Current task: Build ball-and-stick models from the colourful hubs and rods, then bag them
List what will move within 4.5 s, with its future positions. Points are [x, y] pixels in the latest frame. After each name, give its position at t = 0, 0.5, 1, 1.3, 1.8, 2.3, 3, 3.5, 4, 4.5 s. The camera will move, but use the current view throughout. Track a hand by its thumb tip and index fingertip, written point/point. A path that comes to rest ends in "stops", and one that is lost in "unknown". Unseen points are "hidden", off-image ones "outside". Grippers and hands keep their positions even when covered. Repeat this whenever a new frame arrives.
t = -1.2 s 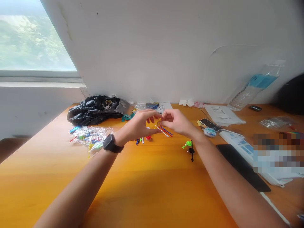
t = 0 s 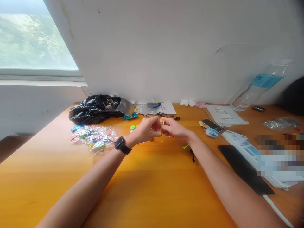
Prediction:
yellow plastic rod: [162, 131] [165, 124] [164, 129] stops
green plastic rod: [186, 147] [186, 147] [191, 144] [179, 121] [163, 117] [165, 122] [170, 130] [170, 130] [168, 127] [166, 126]
black plastic rod: [192, 154] [192, 154] [192, 154] [192, 154] [192, 154] [192, 154] [195, 149] [169, 120] [165, 123] [164, 136]
green round hub: [190, 144] [190, 144] [190, 144] [178, 117] [161, 119] [159, 130] [152, 133] stops
black round hub: [193, 151] [193, 151] [193, 151] [193, 151] [193, 151] [193, 151] [193, 148] [167, 120] [158, 135] [156, 138]
left hand: [159, 132]/[159, 129] [156, 130]/[159, 128] [155, 122]/[157, 120] [156, 117]/[158, 115] [161, 122]/[162, 119] [161, 132]/[161, 132] [154, 133]/[158, 130] [163, 124]/[165, 118] [158, 138]/[160, 136] [156, 139]/[160, 138]
right hand: [159, 130]/[163, 127] [165, 130]/[163, 124] [191, 148]/[190, 143] [174, 122]/[177, 123] [160, 121]/[159, 117] [164, 126]/[162, 124] [192, 151]/[192, 146] [169, 124]/[167, 120] [162, 128]/[161, 127] [163, 129]/[166, 126]

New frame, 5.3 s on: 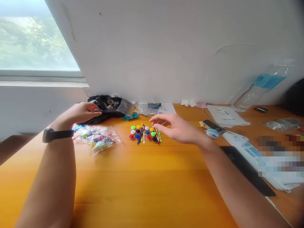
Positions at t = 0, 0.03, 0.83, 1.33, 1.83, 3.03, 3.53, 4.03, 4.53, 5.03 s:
clear plastic parts bag: [104, 141] [104, 141] [101, 140] [104, 139] [109, 135] [175, 118] [180, 127] [180, 110] [132, 108] [131, 107]
left hand: [103, 115]/[99, 113] [100, 117]/[95, 115] [107, 131]/[116, 128] [111, 133]/[116, 130] [114, 124]/[109, 127] [175, 110]/[169, 114] [180, 116]/[178, 118] [177, 100]/[178, 102] [133, 103]/[128, 99] [142, 100]/[140, 95]

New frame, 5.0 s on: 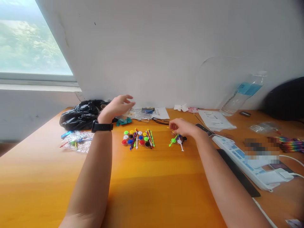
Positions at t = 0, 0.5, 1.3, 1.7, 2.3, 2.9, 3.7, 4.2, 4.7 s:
yellow plastic rod: [172, 129] [163, 116] [163, 136] stops
green plastic rod: [173, 141] [173, 141] [173, 141] [177, 144] [174, 136] [166, 118] [162, 122] [168, 129] [167, 135]
left hand: [135, 105]/[134, 100] [162, 118]/[164, 114] [156, 136]/[158, 133] [157, 137]/[160, 133] [155, 135]/[158, 132] [164, 118]/[164, 113] [160, 125]/[159, 125] [157, 135]/[158, 132] [153, 140]/[157, 137]
right hand: [174, 133]/[172, 130] [161, 117]/[162, 114] [163, 132]/[163, 131] [174, 143]/[172, 137] [172, 137]/[167, 133] [162, 117]/[163, 113] [161, 124]/[159, 116] [167, 130]/[166, 128] [177, 141]/[179, 137]

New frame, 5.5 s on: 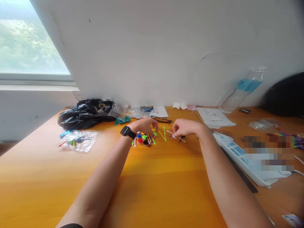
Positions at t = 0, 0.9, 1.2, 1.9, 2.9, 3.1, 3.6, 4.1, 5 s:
white plastic rod: [175, 136] [166, 117] [163, 122] [164, 132] [164, 132] [164, 132] hidden hidden hidden
red plastic rod: [176, 131] [176, 131] [176, 130] [175, 129] [178, 115] [164, 116] [159, 124] [166, 130] [166, 130]
blue plastic rod: [177, 134] [177, 134] [177, 134] [177, 134] [177, 134] [177, 134] [175, 134] [174, 134] [163, 119]
left hand: [153, 138]/[157, 131] [167, 121]/[165, 116] [162, 125]/[163, 122] [153, 142]/[154, 143] [155, 139]/[158, 133] [159, 124]/[163, 114] [159, 129]/[158, 128] [157, 133]/[158, 133] [163, 124]/[165, 118]
right hand: [176, 139]/[178, 137] [164, 119]/[167, 118] [161, 122]/[161, 122] [177, 124]/[173, 123] [176, 119]/[177, 118] [164, 119]/[165, 117] [159, 126]/[159, 125] [179, 137]/[175, 134] [164, 123]/[165, 120]

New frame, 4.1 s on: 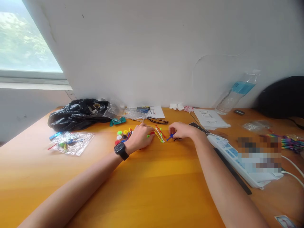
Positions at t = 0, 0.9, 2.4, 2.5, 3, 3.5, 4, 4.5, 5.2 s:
blue plastic rod: [171, 136] [159, 121] hidden [160, 134] hidden hidden hidden hidden hidden
black plastic rod: [179, 138] [179, 138] [162, 123] [160, 123] [163, 131] [154, 138] [146, 145] stops
left hand: [153, 135]/[155, 135] [159, 126]/[161, 120] [159, 130]/[162, 121] [158, 128]/[160, 122] [154, 144]/[159, 143] [154, 143]/[157, 144] [149, 129]/[150, 126] [139, 147]/[141, 131] [112, 138]/[114, 123]
right hand: [176, 139]/[172, 136] [160, 125]/[161, 122] [163, 125]/[164, 123] [161, 126]/[161, 123] [161, 132]/[161, 131] [157, 134]/[156, 129] [154, 135]/[154, 133] [144, 146]/[142, 131] [139, 146]/[139, 130]

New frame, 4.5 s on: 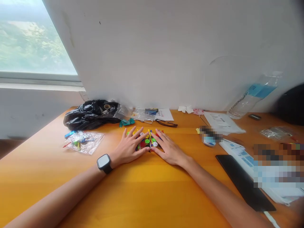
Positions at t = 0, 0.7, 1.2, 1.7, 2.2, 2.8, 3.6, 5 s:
clear plastic parts bag: [85, 142] [85, 142] [79, 143] [140, 164] [184, 132] [185, 135] [197, 105] [146, 105]
left hand: [148, 150]/[150, 133] [123, 139]/[124, 124] [89, 145]/[93, 144] [146, 133]/[133, 143] [171, 136]/[171, 131] [159, 126]/[159, 125] [147, 113]/[148, 114] [147, 121]/[148, 122]
right hand: [153, 149]/[151, 134] [148, 148]/[148, 132] [162, 154]/[160, 136] [161, 177]/[148, 152] [197, 127]/[195, 129] [195, 125]/[192, 127] [207, 99]/[209, 99] [184, 133]/[186, 132]

